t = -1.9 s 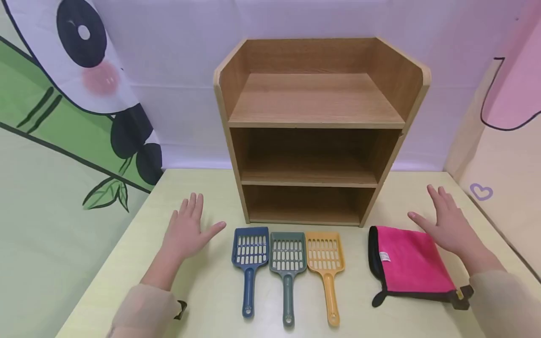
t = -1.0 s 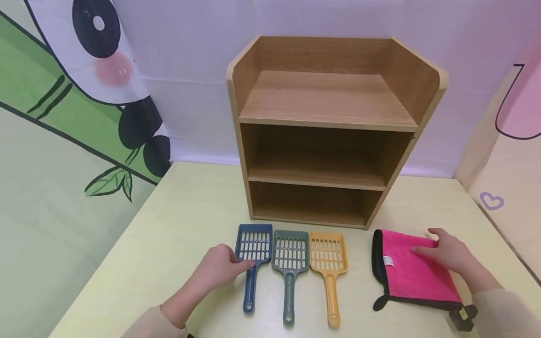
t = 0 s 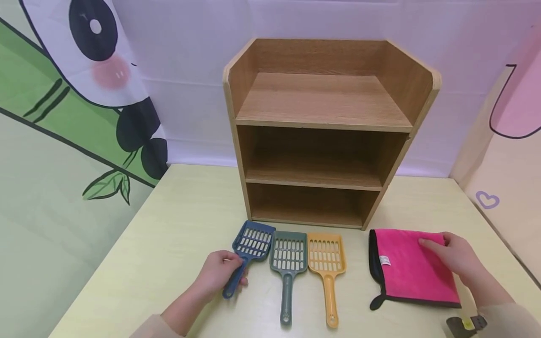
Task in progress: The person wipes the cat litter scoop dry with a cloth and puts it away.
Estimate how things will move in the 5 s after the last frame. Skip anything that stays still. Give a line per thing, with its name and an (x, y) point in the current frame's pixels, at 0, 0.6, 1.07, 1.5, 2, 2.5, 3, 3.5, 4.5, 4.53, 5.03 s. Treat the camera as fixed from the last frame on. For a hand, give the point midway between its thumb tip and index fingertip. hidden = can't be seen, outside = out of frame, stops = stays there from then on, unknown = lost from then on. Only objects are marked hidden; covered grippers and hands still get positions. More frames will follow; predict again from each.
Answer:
blue litter scoop: (249, 253) (235, 240) (258, 234) (293, 226) (315, 224) (314, 218) (314, 219) (317, 218) (322, 239) (322, 237) (320, 218)
pink cloth with black trim: (411, 267) (413, 248) (404, 236) (393, 233) (362, 230) (346, 227) (343, 229) (351, 230) (339, 224) (339, 224) (347, 215)
left hand: (236, 261) (224, 247) (241, 247) (270, 232) (292, 230) (293, 223) (291, 221) (285, 217) (290, 228) (290, 227) (286, 212)
right hand: (416, 240) (416, 222) (405, 210) (392, 203) (348, 203) (340, 206) (330, 209) (344, 209) (315, 223) (316, 222) (328, 204)

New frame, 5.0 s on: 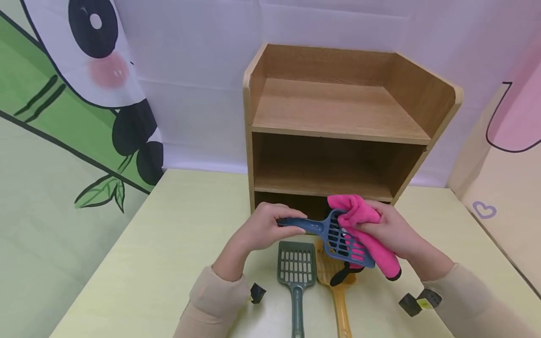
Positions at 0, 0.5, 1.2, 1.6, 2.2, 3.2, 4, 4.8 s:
blue litter scoop: (333, 234) (332, 223) (329, 202) (339, 202) (340, 204) (350, 215) (324, 211) (330, 218)
pink cloth with black trim: (363, 232) (365, 222) (367, 218) (371, 216) (377, 212) (368, 223) (359, 209) (364, 212)
left hand: (297, 226) (295, 219) (295, 210) (306, 215) (308, 216) (322, 234) (296, 216) (304, 220)
right hand: (340, 218) (351, 203) (367, 192) unknown

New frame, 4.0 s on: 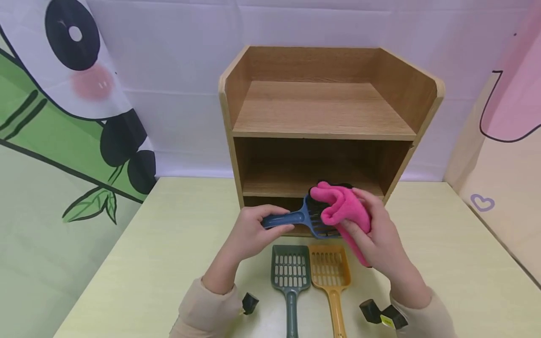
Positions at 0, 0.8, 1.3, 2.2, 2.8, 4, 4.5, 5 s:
blue litter scoop: (311, 216) (318, 223) (314, 224) (314, 227) (318, 225) (318, 226) (316, 231) (319, 231)
pink cloth with black trim: (347, 213) (353, 216) (355, 211) (354, 220) (362, 211) (375, 218) (348, 220) (354, 222)
left hand: (283, 222) (292, 226) (284, 228) (287, 230) (287, 229) (288, 231) (291, 233) (293, 234)
right hand: (337, 207) (325, 225) (338, 217) (325, 227) (339, 219) (345, 219) (321, 231) (327, 230)

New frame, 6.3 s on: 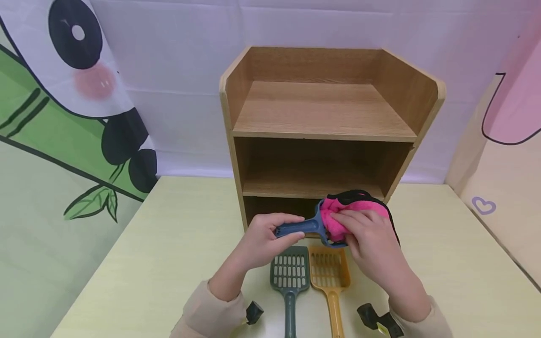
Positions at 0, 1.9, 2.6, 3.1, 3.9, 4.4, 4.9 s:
blue litter scoop: (322, 224) (322, 231) (328, 229) (323, 229) (314, 245) (316, 280) (316, 253)
pink cloth with black trim: (356, 215) (365, 245) (366, 242) (367, 240) (356, 245) (337, 267) (356, 246)
left hand: (296, 229) (284, 232) (288, 232) (285, 231) (280, 240) (289, 261) (284, 246)
right hand: (329, 223) (342, 215) unknown

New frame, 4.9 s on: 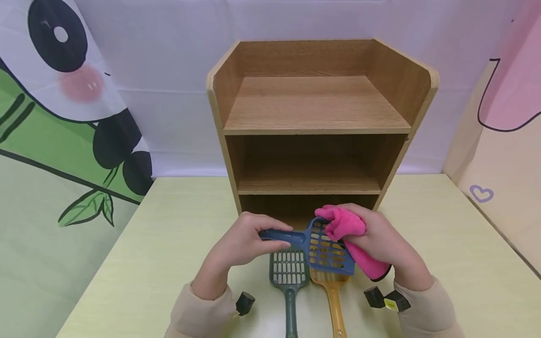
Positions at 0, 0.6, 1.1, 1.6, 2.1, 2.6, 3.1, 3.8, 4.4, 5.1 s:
blue litter scoop: (314, 244) (320, 261) (319, 258) (327, 237) (327, 227) (328, 221) (325, 219) (323, 195) (336, 203) (331, 193)
pink cloth with black trim: (354, 236) (347, 247) (344, 244) (360, 224) (380, 215) hidden hidden (359, 215) (365, 207) (385, 194)
left hand: (283, 240) (292, 252) (295, 250) (297, 235) (289, 228) (290, 225) (288, 222) (296, 213) (312, 225) (301, 211)
right hand: (322, 223) (316, 239) (313, 236) (336, 209) (355, 193) unknown

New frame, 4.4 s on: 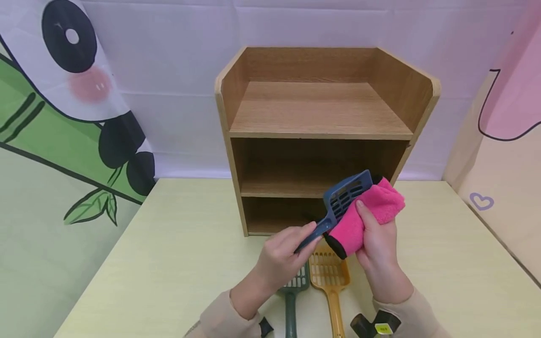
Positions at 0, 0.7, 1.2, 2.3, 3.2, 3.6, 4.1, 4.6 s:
blue litter scoop: (336, 210) (331, 200) (299, 164) (262, 105) (266, 96) stops
pink cloth with black trim: (364, 215) (384, 203) (410, 197) stops
left hand: (311, 232) (301, 217) (263, 183) (246, 120) (253, 121) (251, 124) (259, 173) (261, 213)
right hand: (358, 194) (376, 186) (407, 180) (405, 180) stops

